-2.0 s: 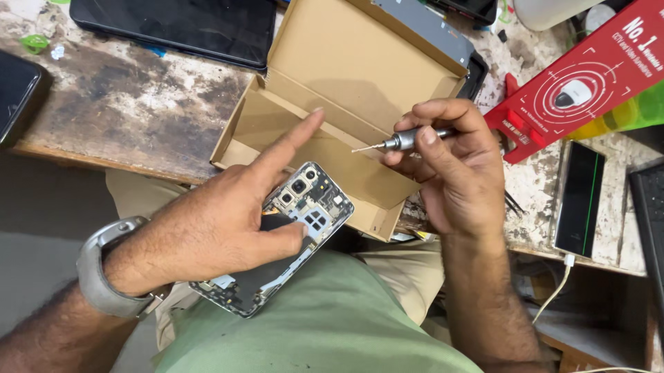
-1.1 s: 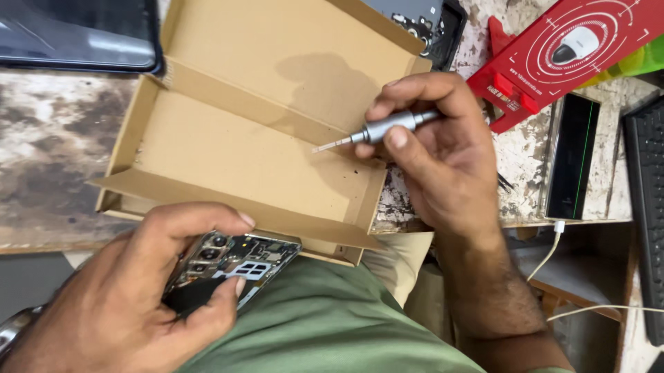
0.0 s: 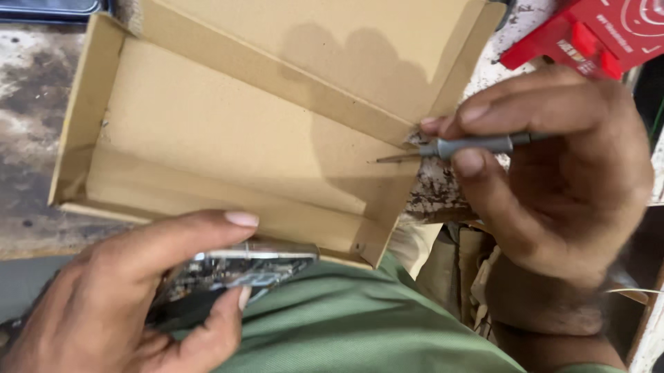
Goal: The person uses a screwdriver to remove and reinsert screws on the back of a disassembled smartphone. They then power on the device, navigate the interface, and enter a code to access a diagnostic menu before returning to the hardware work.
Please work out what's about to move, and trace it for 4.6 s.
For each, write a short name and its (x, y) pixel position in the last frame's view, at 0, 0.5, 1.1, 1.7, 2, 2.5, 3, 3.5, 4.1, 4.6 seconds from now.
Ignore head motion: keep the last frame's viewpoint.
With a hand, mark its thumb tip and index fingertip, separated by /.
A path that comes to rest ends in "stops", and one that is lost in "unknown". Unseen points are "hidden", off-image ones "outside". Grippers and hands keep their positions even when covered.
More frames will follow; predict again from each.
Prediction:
disassembled smartphone: (218, 290) (243, 247) (259, 266) (257, 248) (256, 251) (264, 262) (261, 256) (267, 263) (273, 265) (270, 254)
silver precision screwdriver: (462, 147) (605, 122) (438, 214) (458, 208) (457, 200) (463, 190) (447, 198) (449, 196) (406, 194) (429, 205)
left hand: (236, 298)/(221, 222) (255, 211)/(230, 124) (289, 212)/(275, 160) (237, 173)/(256, 135) (244, 182)/(255, 166) (270, 195)/(261, 148) (262, 190)/(250, 170) (280, 223)/(249, 133) (295, 204)/(302, 175) (278, 190)/(286, 170)
right hand: (471, 141)/(504, 107) (621, 127)/outside (446, 219)/(510, 205) (474, 213)/(526, 208) (478, 207)/(532, 199) (479, 195)/(532, 186) (462, 203)/(518, 191) (467, 201)/(520, 187) (417, 197)/(456, 189) (441, 208)/(486, 203)

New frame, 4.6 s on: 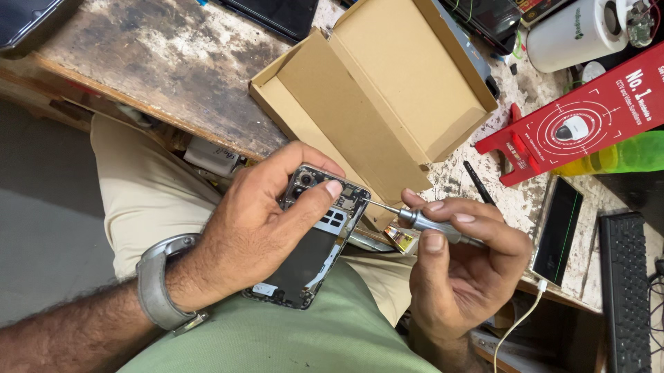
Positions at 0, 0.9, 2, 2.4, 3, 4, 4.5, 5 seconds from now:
silver precision screwdriver: (427, 223) (413, 214) (410, 211) (409, 206) (400, 204) (399, 205) (409, 210) (398, 206)
left hand: (333, 189)/(337, 182) (334, 196)/(341, 176) (336, 195)/(344, 176) (329, 193)/(334, 168) (329, 193)/(334, 168) (335, 203)/(341, 147) (344, 200)/(355, 133) (341, 207)/(348, 145)
right hand: (435, 227)/(463, 225) (418, 220)/(444, 218) (413, 217)/(439, 212) (410, 213)/(432, 208) (400, 211)/(420, 208) (401, 213)/(423, 210) (414, 217)/(439, 222) (403, 214)/(424, 216)

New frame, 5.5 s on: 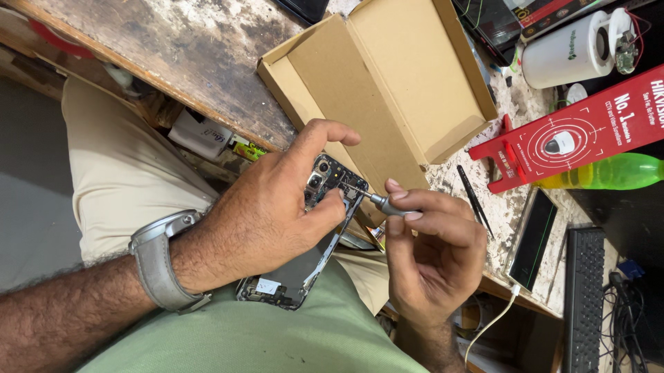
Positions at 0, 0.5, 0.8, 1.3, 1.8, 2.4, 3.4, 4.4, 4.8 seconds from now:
left hand: (337, 199)/(349, 135) (337, 199)/(347, 138) (338, 199)/(348, 139) (345, 198)/(359, 130) (351, 199)/(359, 134) (349, 199)/(356, 137) (347, 196)/(354, 134) (348, 202)/(358, 135) (348, 204)/(358, 136)
right hand: (392, 217)/(420, 216) (382, 225)/(404, 229) (382, 226)/(404, 228) (379, 223)/(393, 226) (399, 233)/(417, 199) (406, 236)/(422, 206) (400, 226)/(422, 207) (389, 252)/(385, 213) (381, 217)/(392, 192)

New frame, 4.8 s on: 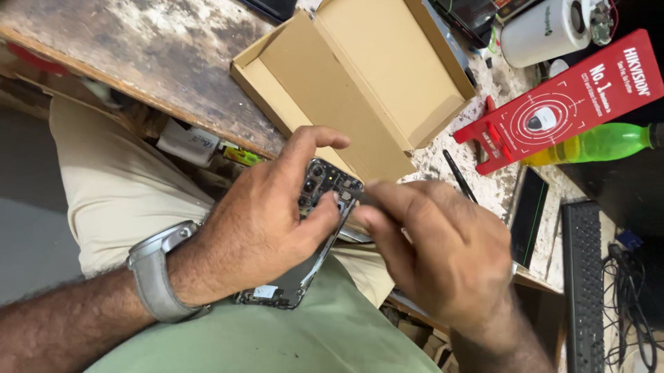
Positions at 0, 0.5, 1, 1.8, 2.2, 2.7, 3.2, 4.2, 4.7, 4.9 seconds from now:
disassembled smartphone: (299, 233) (292, 228) (290, 220) (303, 232) (310, 237) (311, 235) (316, 234) (298, 229) (298, 204) (294, 198)
silver precision screwdriver: (370, 200) (370, 205) (448, 172) (371, 214) (377, 213) (380, 217) (382, 218) (402, 201) (374, 229) (369, 228)
left hand: (335, 200)/(339, 132) (327, 193)/(329, 126) (313, 183)/(314, 121) (317, 215)/(306, 194) (326, 225)/(319, 199) (327, 225)/(322, 195) (328, 232)/(328, 195) (313, 190)/(308, 170) (316, 162)/(314, 129) (324, 157)/(307, 145)
right hand: (367, 211)/(375, 185) (360, 221)/(376, 191) (475, 193)/(478, 172) (332, 212)/(335, 188) (337, 218)/(346, 199) (333, 218)/(344, 199) (335, 218)/(348, 203) (348, 192)/(358, 165) (322, 224)/(331, 207) (316, 224)/(327, 208)

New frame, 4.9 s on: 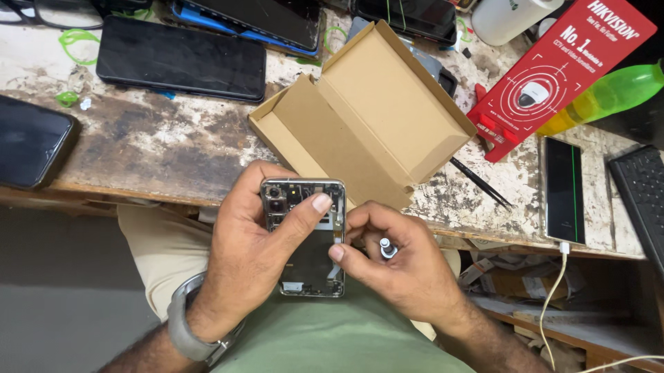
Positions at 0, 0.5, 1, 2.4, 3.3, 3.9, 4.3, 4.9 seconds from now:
disassembled smartphone: (307, 240) (309, 239) (290, 225) (295, 279) (273, 217) (302, 220) (308, 222) (309, 222)
silver precision screwdriver: (387, 249) (392, 256) (421, 217) (457, 280) (404, 242) (391, 234) stops
open brown cardboard box: (362, 126) (362, 126) (358, 135) (353, 144) stops
left hand: (321, 200)/(305, 192) (324, 215)/(304, 180) (296, 189)/(294, 162) (302, 287)/(300, 229) (281, 220)/(226, 137) (323, 223)/(329, 205) (319, 220)/(329, 210) (320, 220)/(328, 210)
right hand: (336, 257)/(343, 240) (340, 259)/(344, 239) (388, 213)/(399, 187) (491, 228)/(461, 249) (408, 253)/(444, 243) (392, 246)/(428, 251) (391, 249)/(424, 252) (392, 252)/(424, 255)

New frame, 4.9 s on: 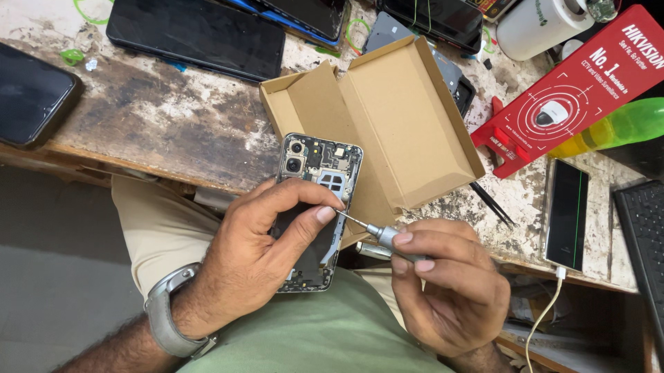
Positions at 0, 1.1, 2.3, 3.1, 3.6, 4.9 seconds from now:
silver precision screwdriver: (392, 238) (389, 242) (392, 214) (405, 208) (393, 209) (382, 199)
left hand: (325, 212)/(334, 203) (325, 216)/(335, 207) (325, 229)/(346, 179) (323, 223)/(343, 172) (316, 220)/(336, 169) (311, 217)/(282, 110)
right hand: (394, 253)/(429, 260) (392, 259)/(422, 267) (389, 227)/(412, 214) (408, 236)/(426, 206) (396, 231)/(407, 194) (391, 222)/(388, 194)

